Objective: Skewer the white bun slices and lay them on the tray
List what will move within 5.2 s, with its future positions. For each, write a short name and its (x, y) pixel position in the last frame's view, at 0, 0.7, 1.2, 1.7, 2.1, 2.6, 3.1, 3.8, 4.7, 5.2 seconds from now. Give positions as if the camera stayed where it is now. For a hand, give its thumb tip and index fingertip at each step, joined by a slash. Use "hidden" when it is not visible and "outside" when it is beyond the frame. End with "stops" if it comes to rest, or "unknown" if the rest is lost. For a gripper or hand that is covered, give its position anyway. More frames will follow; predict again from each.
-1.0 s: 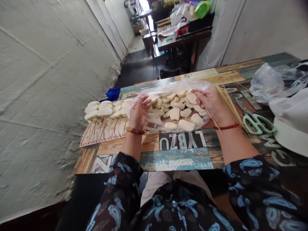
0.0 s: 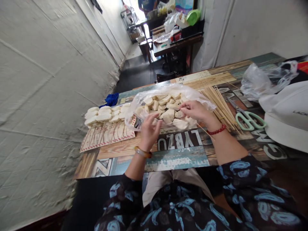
bamboo skewer: (198, 123) (196, 127) (188, 122) (183, 124) (172, 123) (170, 125) (170, 124) (171, 123) (170, 120) (169, 120)
white bun slice: hidden (168, 115) (166, 115) (157, 116) (151, 111) (154, 110) (155, 111) (155, 111) (155, 111) (152, 113)
left hand: (162, 120)/(161, 114) (177, 130)/(180, 127) (180, 134)/(182, 126) (160, 114)/(156, 110) (152, 109)/(149, 109) (153, 109)/(153, 107) (152, 109)/(153, 108) (154, 108)/(155, 107) (149, 109)/(155, 106) (152, 113)/(158, 108)
right hand: (181, 110)/(180, 111) (179, 116)/(178, 116) (176, 113)/(175, 113) (172, 117)/(172, 117) (169, 124)/(170, 126) (168, 125)/(166, 127) (169, 124)/(167, 125) (169, 124)/(167, 125) stops

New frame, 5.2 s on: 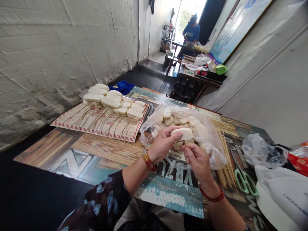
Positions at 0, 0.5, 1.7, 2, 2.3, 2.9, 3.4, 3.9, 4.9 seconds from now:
bamboo skewer: (185, 146) (186, 148) (201, 141) (213, 139) (210, 138) (209, 138) (203, 139) (189, 146) (183, 149)
white bun slice: (183, 134) (185, 138) (199, 131) (213, 128) (209, 128) (207, 129) (202, 130) (186, 140) (180, 143)
white bun slice: hidden hidden (182, 139) (182, 139) (182, 139) (185, 136) (181, 127) (174, 127) (172, 128)
left hand: (184, 134)/(185, 130) (187, 138)/(188, 135) (181, 127)/(181, 124) (179, 138)/(179, 134) (173, 137)/(175, 136) (181, 140)/(182, 134) (178, 124)/(178, 126) (174, 126)/(174, 120) (173, 124)/(172, 123)
right hand: (185, 148)/(181, 149) (186, 148)/(182, 150) (201, 142)/(197, 144) (212, 139)/(208, 141) (209, 139)/(204, 140) (209, 139)/(203, 142) (204, 141)/(199, 143) (190, 149)/(187, 153) (185, 153)/(183, 156)

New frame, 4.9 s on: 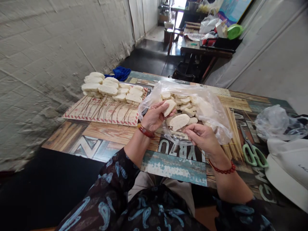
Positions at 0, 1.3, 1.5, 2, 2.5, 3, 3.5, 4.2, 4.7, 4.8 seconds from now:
white bun slice: (179, 122) (179, 121) (179, 122) (180, 120) (186, 123) (187, 125) stops
white bun slice: (169, 107) (173, 109) (174, 110) (171, 108) (171, 109) (172, 111) stops
left hand: (170, 104)/(170, 102) (177, 109)/(177, 106) (177, 109)/(177, 107) (171, 102)/(177, 103) (177, 109)/(181, 106) (179, 111)/(184, 106) (180, 111)/(185, 108) stops
right hand: (184, 131)/(183, 134) (184, 130)/(183, 134) (184, 129)/(183, 133) (184, 128)/(182, 132) (186, 129)/(185, 133) (186, 129)/(185, 134) (187, 129)/(187, 136) stops

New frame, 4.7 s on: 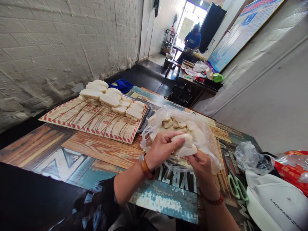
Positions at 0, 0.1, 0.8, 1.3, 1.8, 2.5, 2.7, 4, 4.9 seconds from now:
bamboo skewer: (187, 154) (187, 154) (186, 156) (183, 152) (178, 150) (181, 151) (182, 151) (206, 146) (190, 152)
white bun slice: (186, 151) (186, 151) (185, 151) (181, 146) (177, 140) (181, 144) (182, 146) (207, 139) (189, 147)
white bun slice: (182, 140) (182, 140) (182, 140) (180, 135) (176, 129) (180, 133) (182, 134) (205, 127) (183, 135)
left hand: (188, 139)/(190, 136) (188, 140)/(191, 136) (187, 140)/(189, 139) (186, 136)/(186, 134) (186, 135)/(181, 130) (190, 140)/(185, 133) (192, 141)/(187, 136) (179, 132)/(176, 128) (175, 129)/(172, 119)
right hand: (186, 154)/(187, 163) (186, 154)/(186, 162) (183, 156)/(183, 163) (182, 153)/(181, 158) (178, 153)/(178, 157) (179, 154)/(179, 158) (180, 153)/(179, 157) (207, 148)/(203, 148) (191, 155)/(187, 157)

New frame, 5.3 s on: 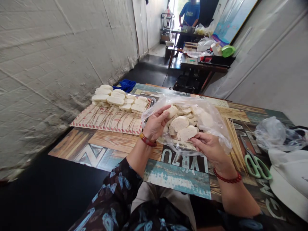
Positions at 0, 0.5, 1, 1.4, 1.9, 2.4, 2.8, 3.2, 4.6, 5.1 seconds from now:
bamboo skewer: (190, 137) (189, 137) (187, 136) (187, 136) (185, 136) (185, 136) (186, 136) (184, 138) (180, 137) (184, 134)
white bun slice: (187, 133) (187, 133) (185, 132) (185, 132) (184, 132) (183, 132) (184, 132) (183, 134) (178, 130) (183, 127)
white bun slice: (180, 123) (180, 123) (179, 123) (179, 123) (179, 123) (180, 124) (181, 124) (179, 125) (175, 121) (181, 117)
left hand: (170, 112)/(170, 106) (171, 112)/(170, 106) (172, 113)/(172, 107) (173, 114)/(173, 109) (174, 115)/(174, 110) (175, 116)/(176, 111) (176, 116)/(176, 110) (177, 119)/(182, 119) (174, 111)/(177, 112) (178, 115)/(182, 116)
right hand: (190, 140)/(187, 141) (189, 138)/(186, 140) (187, 138)/(186, 142) (187, 137)/(188, 144) (185, 137)/(187, 142) (185, 137)/(185, 142) (185, 136)/(186, 141) (183, 139)/(184, 143) (181, 139)/(182, 145) (185, 135)/(184, 140)

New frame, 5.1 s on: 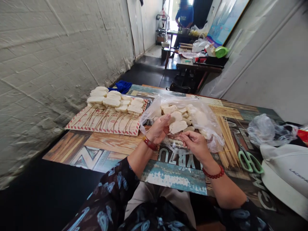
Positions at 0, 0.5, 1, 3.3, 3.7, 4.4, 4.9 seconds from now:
bamboo skewer: hidden hidden hidden hidden hidden (227, 131) (248, 117)
left hand: (173, 115)/(177, 116) (184, 125)/(181, 120) (181, 125)/(180, 121) (176, 117)/(177, 119) (179, 120)/(179, 121) (174, 118)/(174, 120) (174, 118)/(175, 120)
right hand: (180, 134)/(179, 139) (180, 133)/(180, 139) (179, 137)/(179, 139) (168, 128)/(165, 129) (231, 129)/(226, 128) (229, 137)/(227, 139) (245, 129)/(241, 130)

